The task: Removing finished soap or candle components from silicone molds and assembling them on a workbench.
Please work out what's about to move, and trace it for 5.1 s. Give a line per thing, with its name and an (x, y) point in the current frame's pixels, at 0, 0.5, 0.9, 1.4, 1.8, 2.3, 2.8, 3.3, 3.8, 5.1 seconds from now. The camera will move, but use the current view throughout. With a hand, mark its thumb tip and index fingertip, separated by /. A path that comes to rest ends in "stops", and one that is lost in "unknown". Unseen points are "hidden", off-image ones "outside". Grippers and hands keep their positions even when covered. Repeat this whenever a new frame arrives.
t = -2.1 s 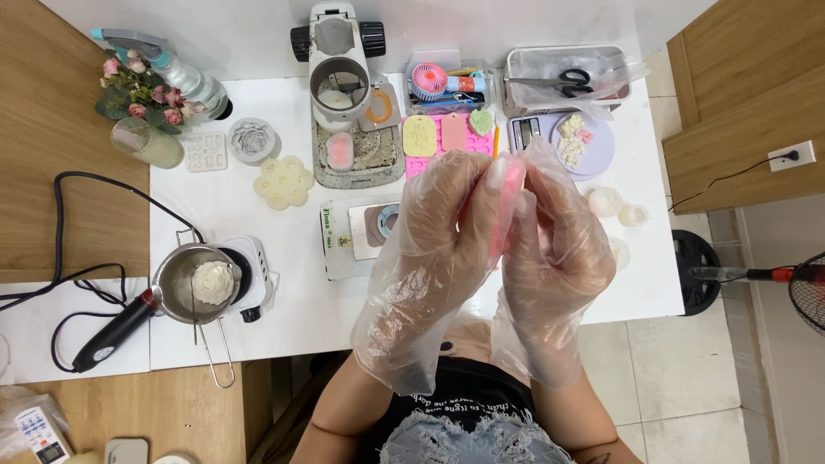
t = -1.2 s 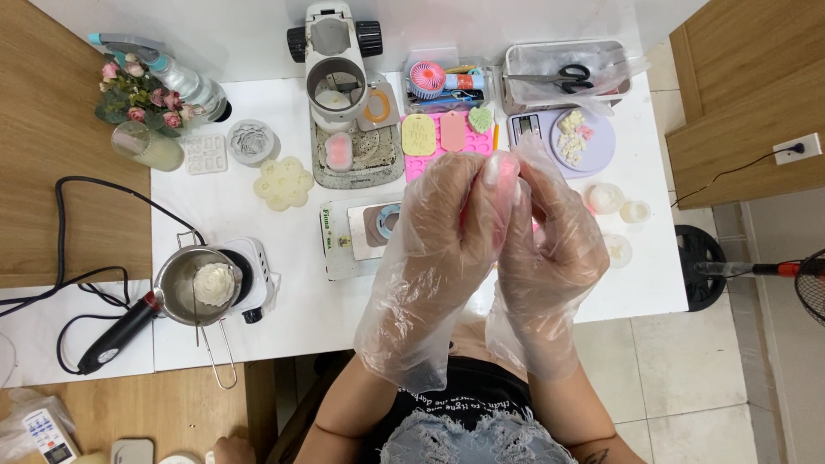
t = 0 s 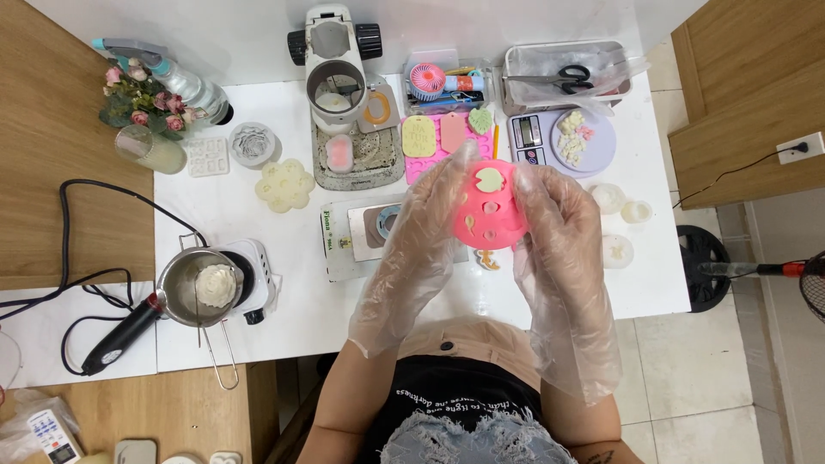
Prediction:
round pink silicone mold: (491, 205) (484, 197) (494, 174) (497, 183) (483, 170) (509, 199) (466, 168) (457, 175) (459, 171) (477, 182)
pale green wax leaf: (489, 179) (469, 180) (475, 178) (474, 194) (474, 190) (498, 226) (475, 199) (479, 208) (495, 207) hidden
left hand: (465, 172)/(478, 146) (477, 151)/(475, 177) (447, 163)/(459, 165) (456, 168)/(474, 172) (442, 167)/(464, 171) (481, 188)/(499, 206) (449, 161)/(476, 138) (443, 171)/(478, 156) (456, 187)/(472, 160) (486, 195)/(487, 183)
right hand: (528, 177)/(507, 170) (498, 176)/(486, 170) (502, 166)/(505, 141) (494, 164)/(549, 124) (463, 211)/(507, 162) (496, 226)/(554, 185) (461, 210)/(495, 167) (489, 210)/(501, 166) (482, 212)/(500, 176) (491, 209)/(507, 189)

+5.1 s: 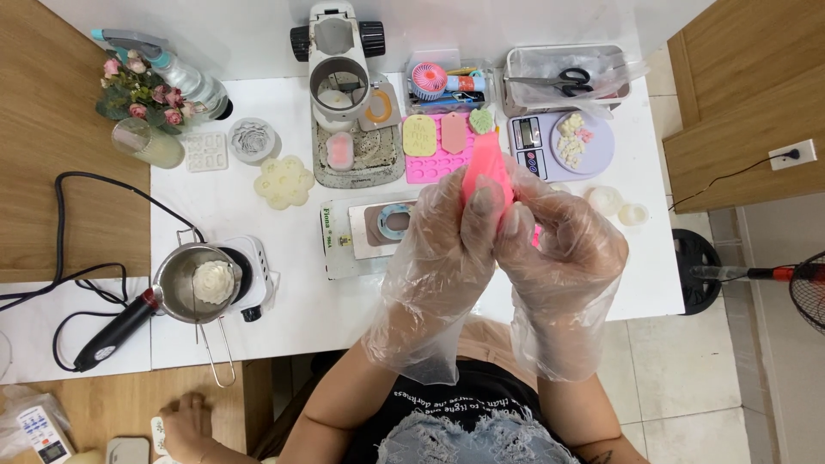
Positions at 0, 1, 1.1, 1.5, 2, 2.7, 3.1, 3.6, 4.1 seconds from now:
round pink silicone mold: (486, 178) (484, 178) (485, 178) (489, 176) (494, 175) (518, 207) (524, 190) (520, 208) (519, 224)
pale green wax leaf: hidden (507, 208) (508, 208) (509, 207) (511, 206) (501, 229) (502, 184) (502, 196) (507, 215)
left hand: (496, 191)/(495, 179) (479, 170)/(491, 183) (481, 171)/(490, 184) (486, 170)/(499, 187) (468, 173)/(491, 176) (487, 160)/(503, 164) (485, 172)/(486, 201) (484, 165)/(498, 184) (487, 183)/(502, 194)
right hand: (500, 205)/(516, 186) (538, 188)/(511, 190) (541, 190)/(513, 192) (508, 201)/(517, 177) (542, 184)/(523, 170) (585, 165)/(589, 129) (557, 180)/(558, 165) (531, 179)/(514, 178) (558, 187)/(523, 196)

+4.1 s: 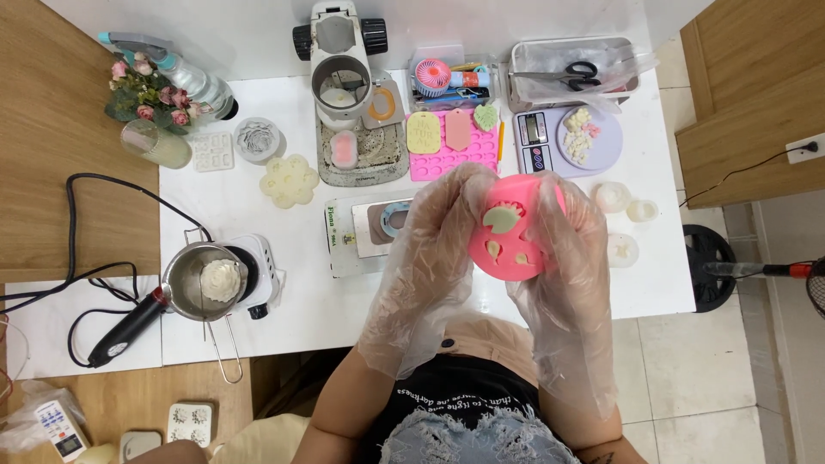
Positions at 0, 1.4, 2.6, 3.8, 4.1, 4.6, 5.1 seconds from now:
round pink silicone mold: (513, 228) (516, 223) (476, 194) (456, 186) (439, 188) (327, 212) (317, 223)
pale green wax leaf: (501, 219) (511, 223) (488, 195) hidden hidden hidden hidden
left hand: (480, 187)/(497, 197) (498, 204)/(497, 206) (462, 171)/(466, 177) (419, 170)/(434, 178) (399, 172)/(418, 177) (286, 203)/(304, 203) (276, 215)/(299, 219)
right hand: (552, 192)/(517, 200) (551, 183)/(522, 194) (507, 162)/(477, 167) (445, 212)/(460, 178) (465, 188)/(474, 168) (438, 209)/(441, 195) (380, 212)/(382, 195)

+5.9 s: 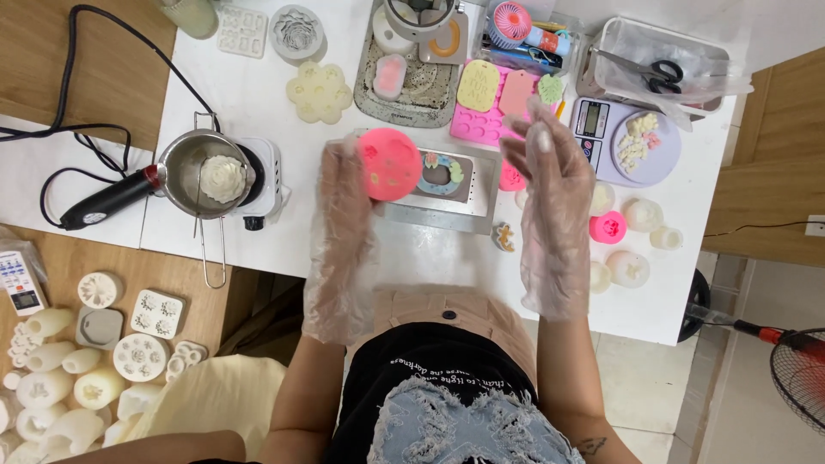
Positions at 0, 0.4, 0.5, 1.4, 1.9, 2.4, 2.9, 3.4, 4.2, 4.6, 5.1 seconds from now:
round pink silicone mold: (387, 164) (566, 183) (585, 197) (608, 268) (654, 313) (655, 319) (696, 189) (709, 156) (708, 222) (648, 206) (619, 205)
left hand: (345, 147)/(357, 145) (525, 150)/(540, 169) (550, 162)/(559, 182) (611, 203)/(613, 219) (689, 298)/(659, 287) (672, 292)/(645, 285) (565, 181)/(547, 203) (610, 334)/(593, 325) (615, 371)/(606, 361) (615, 219)/(600, 205) (592, 175)/(603, 188)
right hand: (535, 128)/(525, 105) (639, 195)/(583, 187) (661, 205)/(601, 201) (691, 236)/(640, 222) (735, 296)/(645, 262) (732, 326)/(661, 295) (786, 192)/(709, 162) (740, 191)/(708, 175) (790, 217)/(730, 191) (709, 202)/(696, 179) (682, 204)/(713, 172)

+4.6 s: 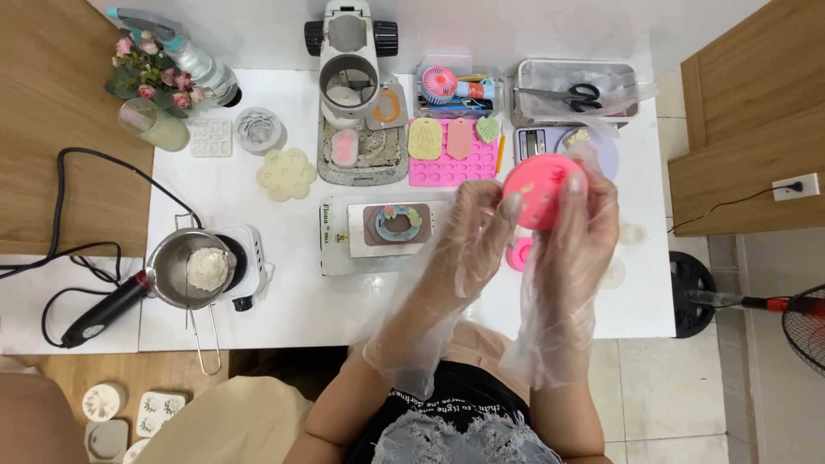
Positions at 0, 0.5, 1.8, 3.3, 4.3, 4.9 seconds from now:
round pink silicone mold: (544, 192) (514, 195) (491, 160) (472, 174) (421, 173) (322, 192)
tiny pink wax flower: hidden hidden hidden hidden (475, 156) (449, 204)
left hand: (516, 209)/(510, 202) (487, 177)/(504, 186) (457, 152)/(486, 152) (483, 171)/(472, 153) (407, 164)/(421, 169) (305, 181)/(326, 191)
right hand: (586, 177)/(577, 162) (552, 182)/(569, 152) (556, 211)/(568, 225) (498, 174)/(504, 152) (495, 146)/(475, 154) (451, 202)/(455, 186)

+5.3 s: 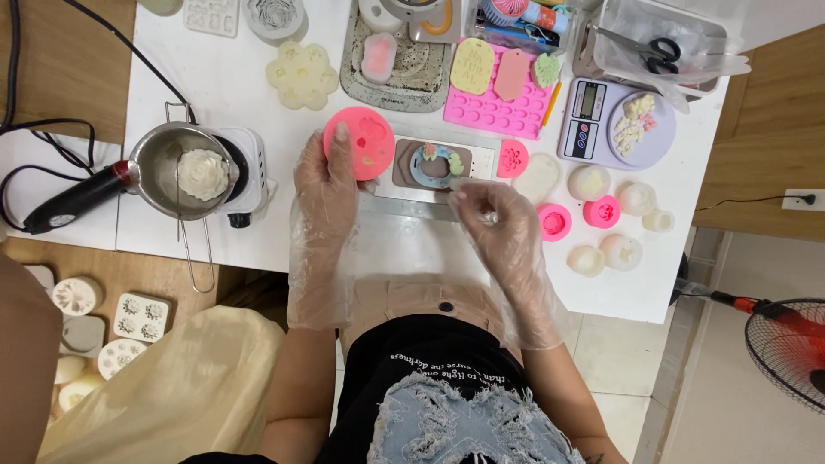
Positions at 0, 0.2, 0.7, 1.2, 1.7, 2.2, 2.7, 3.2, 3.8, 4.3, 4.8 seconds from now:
round pink silicone mold: (358, 143) (356, 141) (358, 140) (356, 142) (349, 142) (339, 146) (338, 147) (339, 148) (480, 208) (565, 225) (557, 271)
tiny pink wax flower: (455, 191) (432, 180) hidden hidden hidden hidden hidden hidden hidden hidden hidden
left hand: (340, 127)/(361, 140) (338, 124)/(359, 137) (342, 125)/(362, 136) (339, 128)/(357, 138) (331, 126)/(353, 141) (319, 131)/(342, 139) (318, 133)/(342, 145) (319, 132)/(342, 151) (461, 195)/(468, 195) (565, 208)/(567, 208) (573, 278)/(569, 258)
right hand: (457, 200)/(465, 188) (434, 194)/(437, 180) (420, 182)/(424, 167) (417, 185)/(424, 169) (443, 198)/(451, 183) (428, 195)/(434, 183) (421, 188)/(432, 176) (418, 193)/(433, 175) (562, 201)/(540, 188) (619, 220)/(621, 197) (599, 249)/(596, 230)

